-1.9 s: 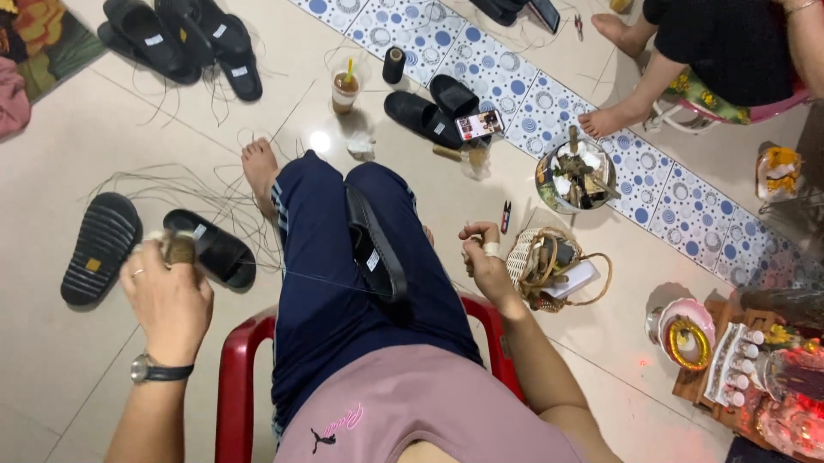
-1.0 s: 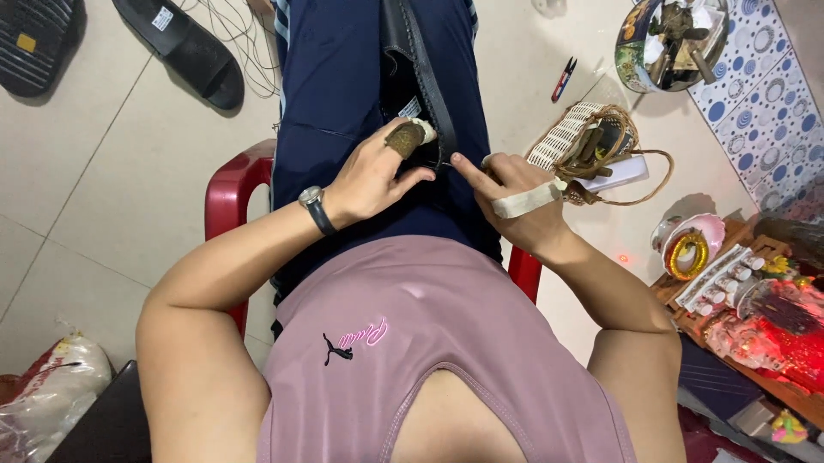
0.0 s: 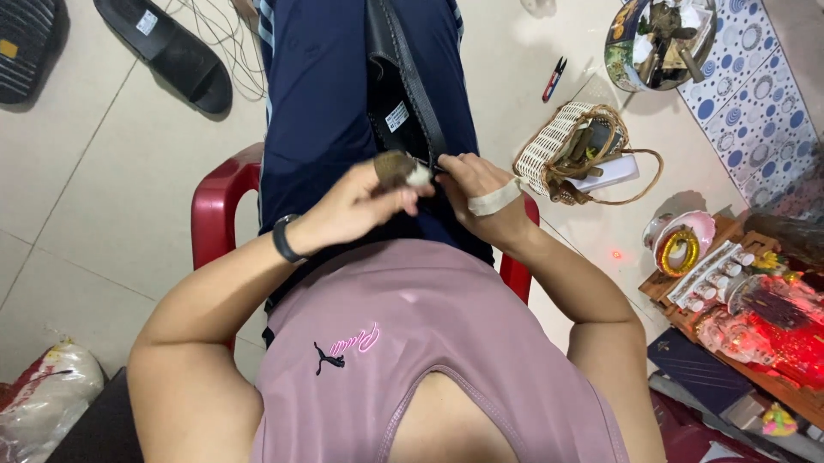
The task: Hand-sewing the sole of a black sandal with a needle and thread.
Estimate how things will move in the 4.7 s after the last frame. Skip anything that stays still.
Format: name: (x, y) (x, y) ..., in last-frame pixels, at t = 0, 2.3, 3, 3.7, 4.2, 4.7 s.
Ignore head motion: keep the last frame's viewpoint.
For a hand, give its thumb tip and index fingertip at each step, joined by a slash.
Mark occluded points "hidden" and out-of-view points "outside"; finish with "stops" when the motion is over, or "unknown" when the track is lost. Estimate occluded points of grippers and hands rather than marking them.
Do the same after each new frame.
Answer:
sewing needle awl: (436, 168) (434, 178) (429, 175) (424, 171) (417, 166) (422, 177)
right hand: (443, 175)/(439, 160) (445, 155)/(414, 151) (421, 161)/(407, 150) (458, 177)/(426, 163) (433, 180)/(430, 165) (496, 209)/(470, 178)

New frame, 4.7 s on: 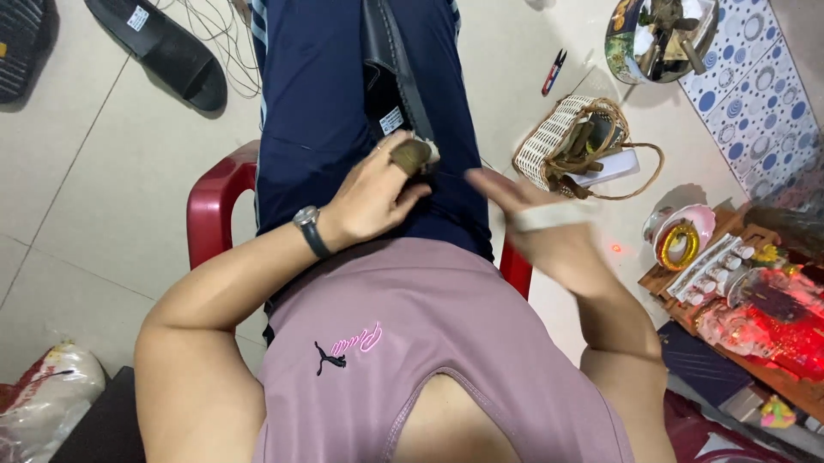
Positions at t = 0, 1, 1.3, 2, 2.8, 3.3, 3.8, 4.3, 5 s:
black slide sandal: (398, 77) (393, 89) (393, 89) (393, 89) (393, 89) (391, 87) (390, 107) (391, 107) (396, 97)
sewing needle awl: (421, 177) (431, 200) (431, 200) (432, 199) (418, 168) (420, 169) (409, 181) (413, 181) (464, 199)
black sewing thread: hidden hidden hidden hidden (359, 154) (345, 160) (332, 165) (317, 171) hidden
left hand: (435, 189)/(428, 158) (406, 207)/(408, 161) (405, 200)/(394, 169) (380, 167)/(382, 191) (194, 84)/(162, 66) (418, 182)/(406, 146) unknown
right hand: (495, 211)/(470, 179) (437, 201)/(433, 200) (420, 194)/(420, 189) (440, 172)/(422, 165) (453, 175)/(423, 160) (434, 177)/(433, 176) (430, 192)/(425, 169) (430, 192)/(420, 179) (495, 220)/(464, 190)

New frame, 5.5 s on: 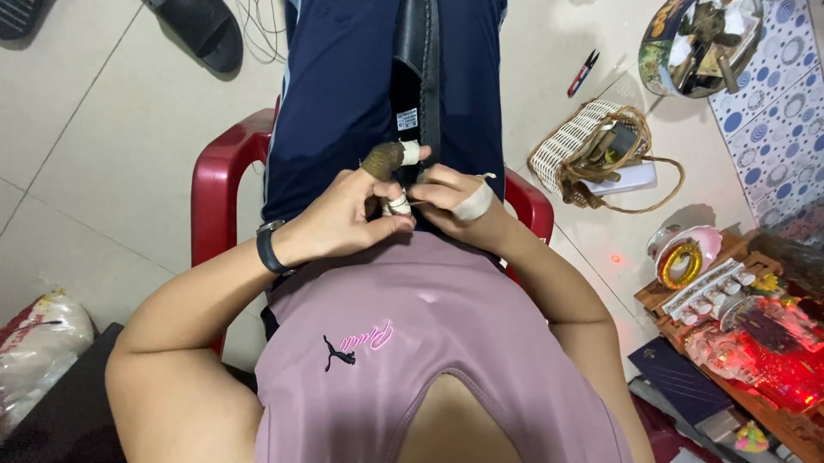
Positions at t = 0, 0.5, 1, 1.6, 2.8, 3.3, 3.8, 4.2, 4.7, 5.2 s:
black slide sandal: (417, 82) (417, 82) (417, 82) (417, 82) (421, 76) (428, 82) stops
sewing needle awl: (417, 203) (426, 203) (434, 202) (442, 175) (441, 167) (439, 164) (434, 165) (444, 165) (471, 164) (472, 176)
black sewing thread: hidden (385, 157) (375, 155) (363, 153) hidden hidden hidden hidden hidden hidden
left hand: (421, 220)/(408, 200) (238, 104)/(250, 50) (425, 120)/(428, 149) (253, 44)/(233, 43) (442, 170)/(424, 160) (425, 173)/(426, 154) (421, 191)/(437, 180) (447, 189)/(438, 136) (446, 183)/(442, 157) (448, 193)/(442, 184)
right hand: (416, 205)/(410, 197) (586, 156)/(601, 145) (449, 171)/(447, 175) (468, 182)/(447, 167) (461, 181)/(447, 164) (455, 178)/(448, 159) (455, 180)/(450, 165) (475, 184)/(451, 160) (479, 185)/(477, 140) outside

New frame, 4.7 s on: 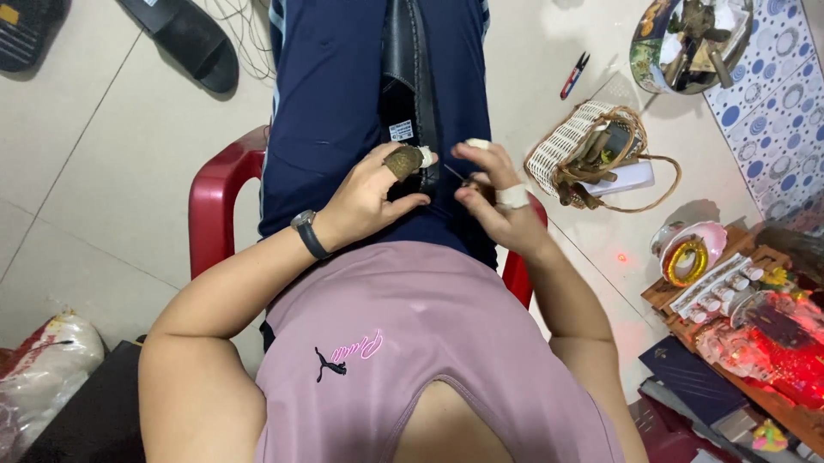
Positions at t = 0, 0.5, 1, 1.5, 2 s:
black slide sandal: (409, 93) (413, 92) (414, 117) (401, 84) (361, 98)
sewing needle awl: (456, 174) (457, 185) (459, 195) (442, 175) hidden
left hand: (432, 193)/(426, 168) (433, 203)/(428, 194) (35, 121)/outside (434, 193)/(422, 136) (352, 202)/(321, 132)
right hand: (464, 193)/(460, 150) outside (457, 166)/(440, 162) (449, 164)/(427, 153) (407, 207)/(381, 173)

